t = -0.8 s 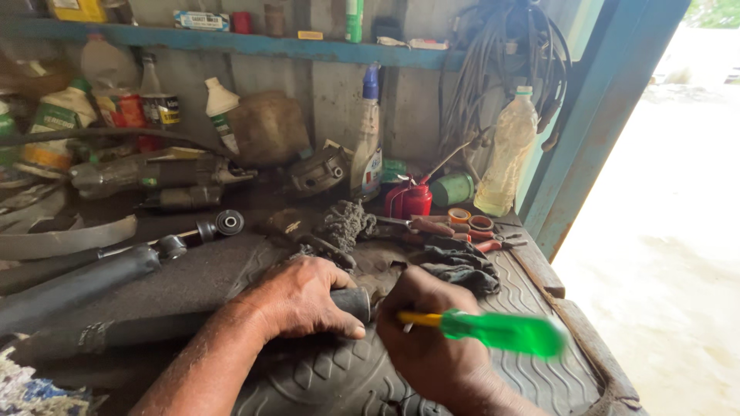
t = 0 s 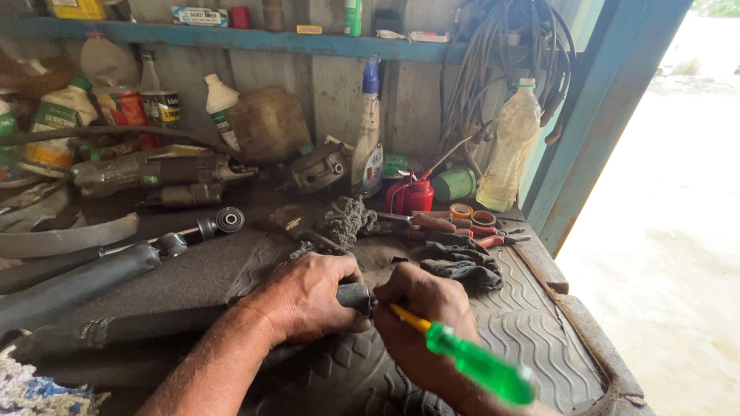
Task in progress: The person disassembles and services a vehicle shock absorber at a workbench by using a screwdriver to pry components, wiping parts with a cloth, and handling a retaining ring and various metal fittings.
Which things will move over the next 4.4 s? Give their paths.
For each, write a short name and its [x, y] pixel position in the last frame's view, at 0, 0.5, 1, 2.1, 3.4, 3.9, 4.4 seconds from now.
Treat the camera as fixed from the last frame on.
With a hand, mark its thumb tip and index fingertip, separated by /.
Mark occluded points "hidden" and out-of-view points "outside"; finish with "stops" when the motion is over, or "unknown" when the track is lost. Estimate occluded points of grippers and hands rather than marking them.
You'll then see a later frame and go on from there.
green-handled screwdriver: [445, 341] [457, 323] [463, 321] [488, 287] [472, 280] stops
left hand: [364, 329]/[351, 297] [364, 336]/[348, 291] [363, 339]/[346, 292] [361, 352]/[359, 302] [358, 345]/[360, 313] stops
right hand: [377, 308]/[384, 301] [379, 296]/[390, 296] [382, 299]/[389, 291] [395, 306]/[404, 297] [388, 294]/[402, 296] stops

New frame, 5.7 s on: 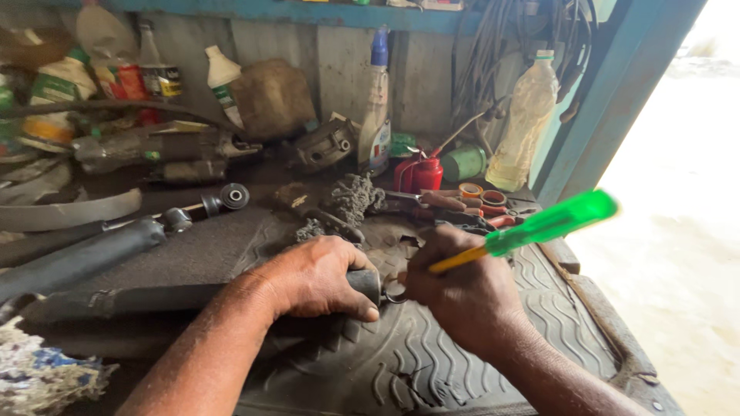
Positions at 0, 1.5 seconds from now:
green-handled screwdriver: [497, 244] [482, 272]

